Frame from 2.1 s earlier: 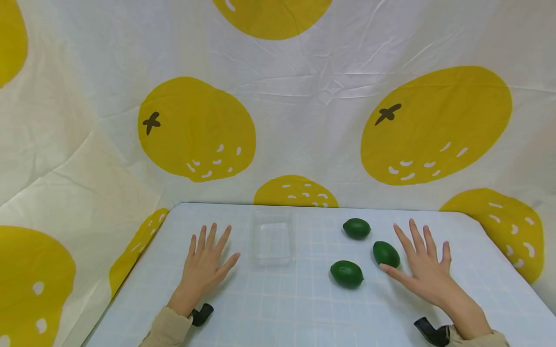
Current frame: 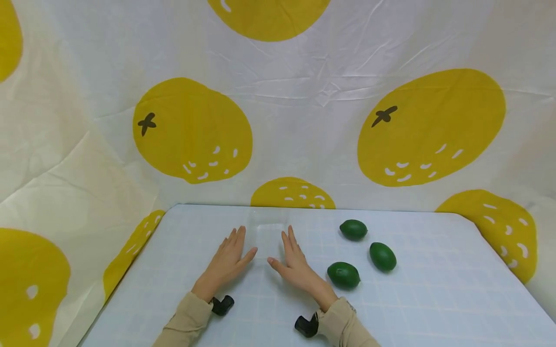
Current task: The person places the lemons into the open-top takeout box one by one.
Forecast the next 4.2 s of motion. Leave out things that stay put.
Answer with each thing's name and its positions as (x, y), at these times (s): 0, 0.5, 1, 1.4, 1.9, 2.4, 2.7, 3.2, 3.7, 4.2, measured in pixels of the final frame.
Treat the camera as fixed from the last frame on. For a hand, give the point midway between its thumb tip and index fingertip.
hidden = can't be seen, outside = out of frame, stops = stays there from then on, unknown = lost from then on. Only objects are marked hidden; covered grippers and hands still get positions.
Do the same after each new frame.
clear plastic takeout box: (268, 240) (272, 240) (282, 248) (290, 256) (293, 260) stops
left hand: (247, 241) (253, 243) (262, 251) (269, 261) (272, 264) (273, 264) (274, 264) (274, 265) (278, 268) (281, 270)
right hand: (275, 247) (284, 248) (295, 257) (304, 271) (311, 278) (313, 279) (313, 281) (315, 279) (347, 260) (332, 268)

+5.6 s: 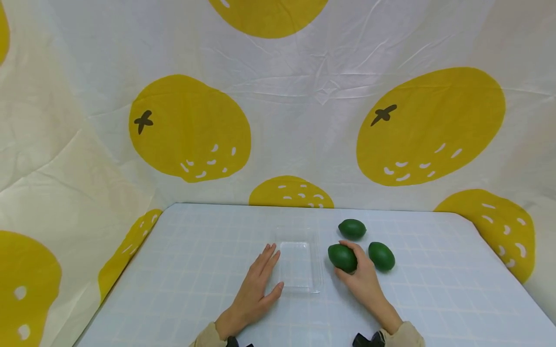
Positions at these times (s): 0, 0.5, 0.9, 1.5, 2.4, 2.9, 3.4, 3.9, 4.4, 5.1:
green lemon: (342, 257) (327, 240) (300, 245) (291, 261) (289, 250) (290, 248) stops
right hand: (339, 258) (321, 239) (293, 245) (284, 262) (288, 253) (288, 254) (294, 247) (338, 233) (391, 240) (381, 259)

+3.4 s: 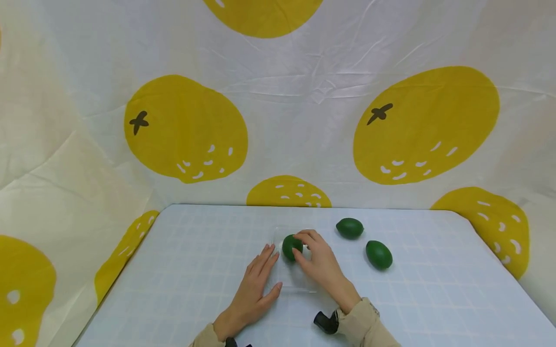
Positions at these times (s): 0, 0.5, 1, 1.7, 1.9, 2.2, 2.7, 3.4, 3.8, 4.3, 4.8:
green lemon: (379, 254) (379, 254) (379, 254) (379, 255) (379, 257) (377, 259) (369, 248) (321, 241) (308, 248) (304, 255) (302, 259)
right hand: (292, 247) (336, 232) (388, 238) (379, 257) (376, 260) (374, 264) (367, 254) (319, 246) (304, 253) (298, 261) (297, 264)

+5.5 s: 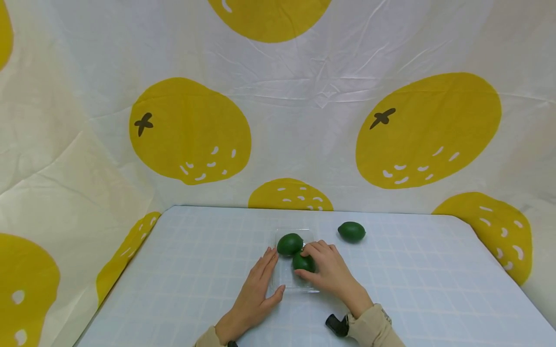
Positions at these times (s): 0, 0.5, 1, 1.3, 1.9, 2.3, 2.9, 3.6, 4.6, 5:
green lemon: (352, 231) (352, 231) (352, 231) (352, 231) (352, 231) (352, 231) (353, 229) (353, 233) (335, 242) (328, 247)
right hand: (298, 268) (300, 262) (314, 249) (329, 240) (345, 237) (346, 237) (346, 231) (345, 236) (330, 246) (322, 252)

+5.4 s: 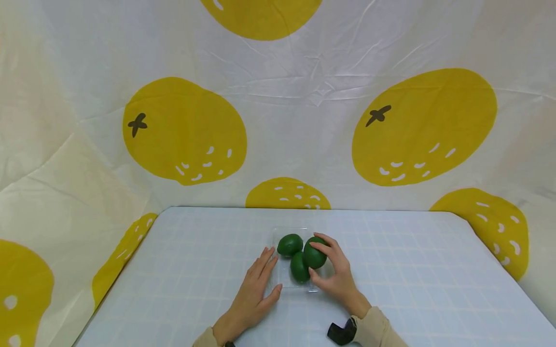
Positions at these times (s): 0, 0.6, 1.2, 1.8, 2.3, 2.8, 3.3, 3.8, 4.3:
green lemon: (315, 253) (303, 264) (301, 267) (298, 269) (288, 264) (286, 265) (283, 266) (283, 268) (283, 272)
right hand: (311, 258) (300, 271) (296, 275) (292, 276) (279, 271) (274, 271) (275, 267) (275, 268) (276, 272)

